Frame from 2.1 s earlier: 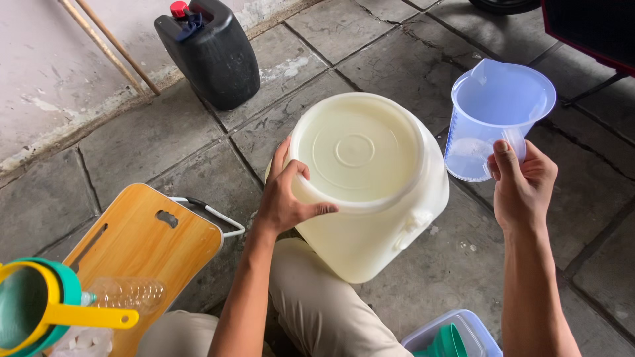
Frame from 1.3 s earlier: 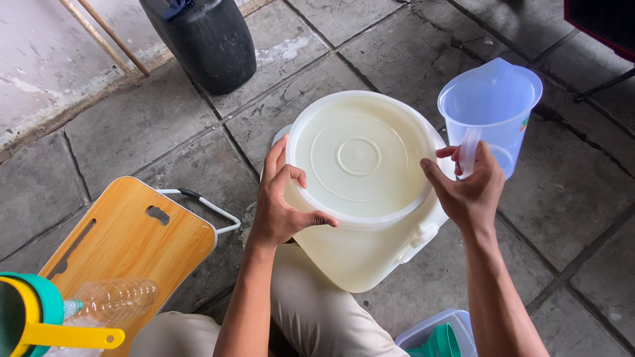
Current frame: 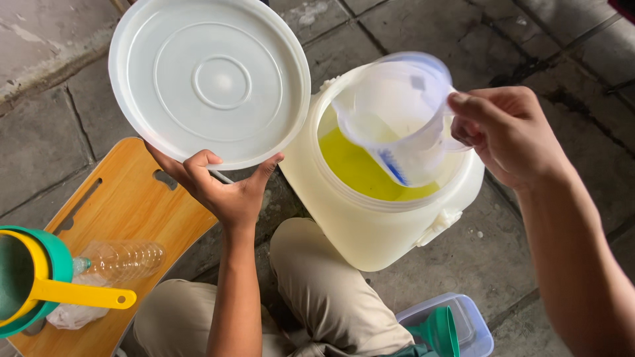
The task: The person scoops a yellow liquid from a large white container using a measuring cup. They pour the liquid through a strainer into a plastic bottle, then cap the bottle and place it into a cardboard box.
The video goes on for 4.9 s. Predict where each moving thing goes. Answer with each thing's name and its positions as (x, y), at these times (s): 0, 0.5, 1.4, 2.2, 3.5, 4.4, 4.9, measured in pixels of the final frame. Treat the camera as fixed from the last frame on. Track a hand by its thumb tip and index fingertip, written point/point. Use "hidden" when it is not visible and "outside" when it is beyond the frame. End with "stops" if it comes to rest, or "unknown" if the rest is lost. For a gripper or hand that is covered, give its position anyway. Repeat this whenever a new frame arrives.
round translucent white lid: (211, 81) (218, 82) (221, 84) (211, 88) (213, 98) stops
clear plastic measuring cup: (399, 119) (370, 138) (378, 150) (372, 179) (368, 184) (355, 149) (348, 157)
left hand: (277, 156)/(215, 157) (277, 148)/(223, 154) (285, 148)/(227, 154) (278, 157)/(220, 164) (278, 166)/(222, 172) (272, 170)/(215, 175) (277, 172)/(219, 174)
right hand: (460, 90)/(490, 132) (364, 137)/(388, 145) (351, 167)/(360, 166) (364, 173)/(366, 171) (356, 178)/(358, 166) (360, 140)/(374, 145) (353, 150)/(365, 150)

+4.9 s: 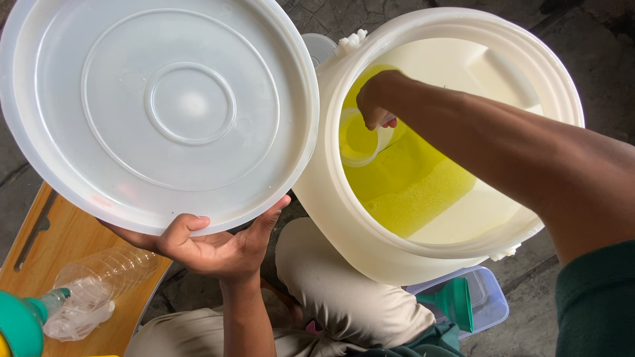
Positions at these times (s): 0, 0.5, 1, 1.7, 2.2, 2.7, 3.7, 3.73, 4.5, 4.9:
round translucent white lid: (164, 102) (173, 96) (170, 99) (160, 103) (139, 126) (107, 196) (213, 175) (216, 177) (255, 178) (296, 171)
clear plastic measuring cup: (365, 137) (378, 135) (374, 134) (376, 130) (377, 124) (406, 141) (578, 94) (586, 93) outside outside
left hand: (280, 206)/(199, 219) (286, 202)/(205, 215) (286, 201)/(205, 216) (277, 204)/(199, 220) (280, 238)/(187, 253) (310, 297)/(145, 312) (320, 271)/(219, 277) (320, 271)/(221, 277) (338, 266)/(244, 268) (360, 270)/(266, 256)
right hand: (371, 128)/(386, 128) (367, 143)/(366, 123) (361, 148)/(361, 126) (379, 118)/(397, 119) (396, 116)/(414, 129) (436, 133)/(454, 135) outside outside outside outside

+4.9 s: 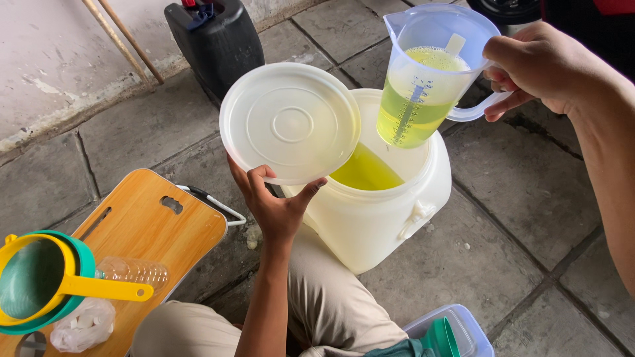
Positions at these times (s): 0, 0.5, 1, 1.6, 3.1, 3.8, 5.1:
round translucent white lid: (290, 123) (334, 132) (365, 141) (365, 141) (368, 141) (368, 143) (321, 175)
clear plastic measuring cup: (430, 75) (467, 50) (455, 52) (451, 51) (417, 66) (406, 64) (168, 184)
left hand: (321, 181)/(272, 179) (348, 188)/(303, 176) (361, 195)/(325, 154) (357, 198)/(319, 167) (349, 179)/(334, 146) (372, 174)/(355, 128) outside
right hand: (494, 63)/(506, 85) (541, 29)/(549, 55) (527, 36)/(543, 60) (523, 37)/(526, 64) (479, 53)/(487, 77) (463, 55)/(476, 76) (195, 168)/(207, 181)

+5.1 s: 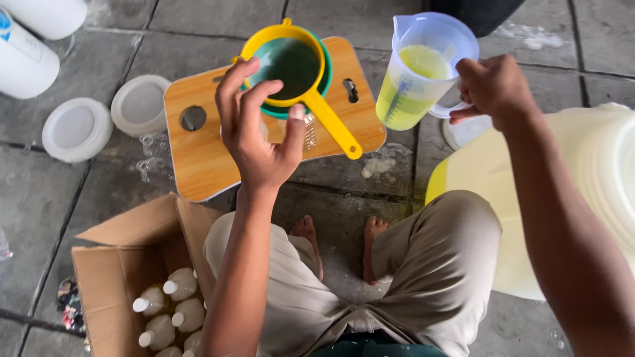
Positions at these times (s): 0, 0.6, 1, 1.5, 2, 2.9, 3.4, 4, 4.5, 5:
clear plastic measuring cup: (424, 71) (369, 99) (366, 102) (363, 99) (365, 100) (369, 102) (369, 103) (380, 99) (403, 56) (389, 51)
left hand: (299, 107)/(288, 87) (288, 138)/(243, 95) (299, 141)/(260, 95) (294, 133)/(248, 91) (279, 116)/(226, 55) (306, 139)/(287, 104) (307, 144)/(269, 98) (308, 128)/(254, 68) (303, 117)/(258, 86) (303, 117)/(257, 85)
right hand: (465, 74)/(462, 95) (392, 110)/(400, 124) (387, 115)/(384, 130) (380, 118)/(376, 133) (372, 112)/(389, 104) (376, 112)/(393, 101) (375, 113)/(377, 129) (401, 103)/(405, 116) (439, 54)/(453, 67) (425, 32)/(428, 32)

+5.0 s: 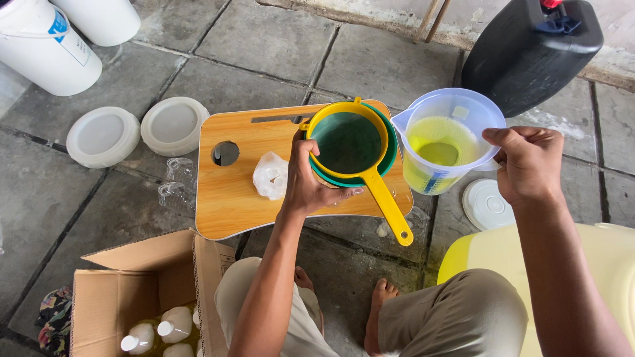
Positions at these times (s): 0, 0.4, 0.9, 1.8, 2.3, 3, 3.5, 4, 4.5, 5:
clear plastic measuring cup: (446, 140) (442, 135) (438, 133) (428, 125) stops
right hand: (486, 132)/(489, 133) (482, 123)/(488, 128) (477, 115)/(481, 118) (455, 97)/(491, 116) (450, 95)/(494, 111) (447, 94)/(495, 109) (449, 95)/(499, 107) (445, 94)/(488, 114) (442, 96)/(487, 114) (441, 96)/(494, 107)

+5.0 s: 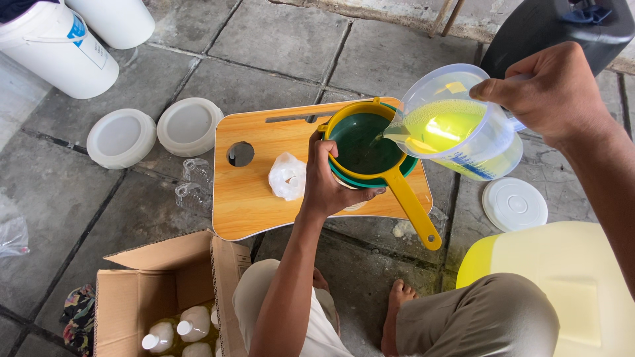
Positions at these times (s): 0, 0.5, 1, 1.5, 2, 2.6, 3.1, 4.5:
right hand: (472, 92)/(533, 102) (471, 92)/(539, 95) (468, 93)/(537, 97) (469, 93)/(533, 98) (467, 93)/(526, 103) (465, 92)/(521, 107) stops

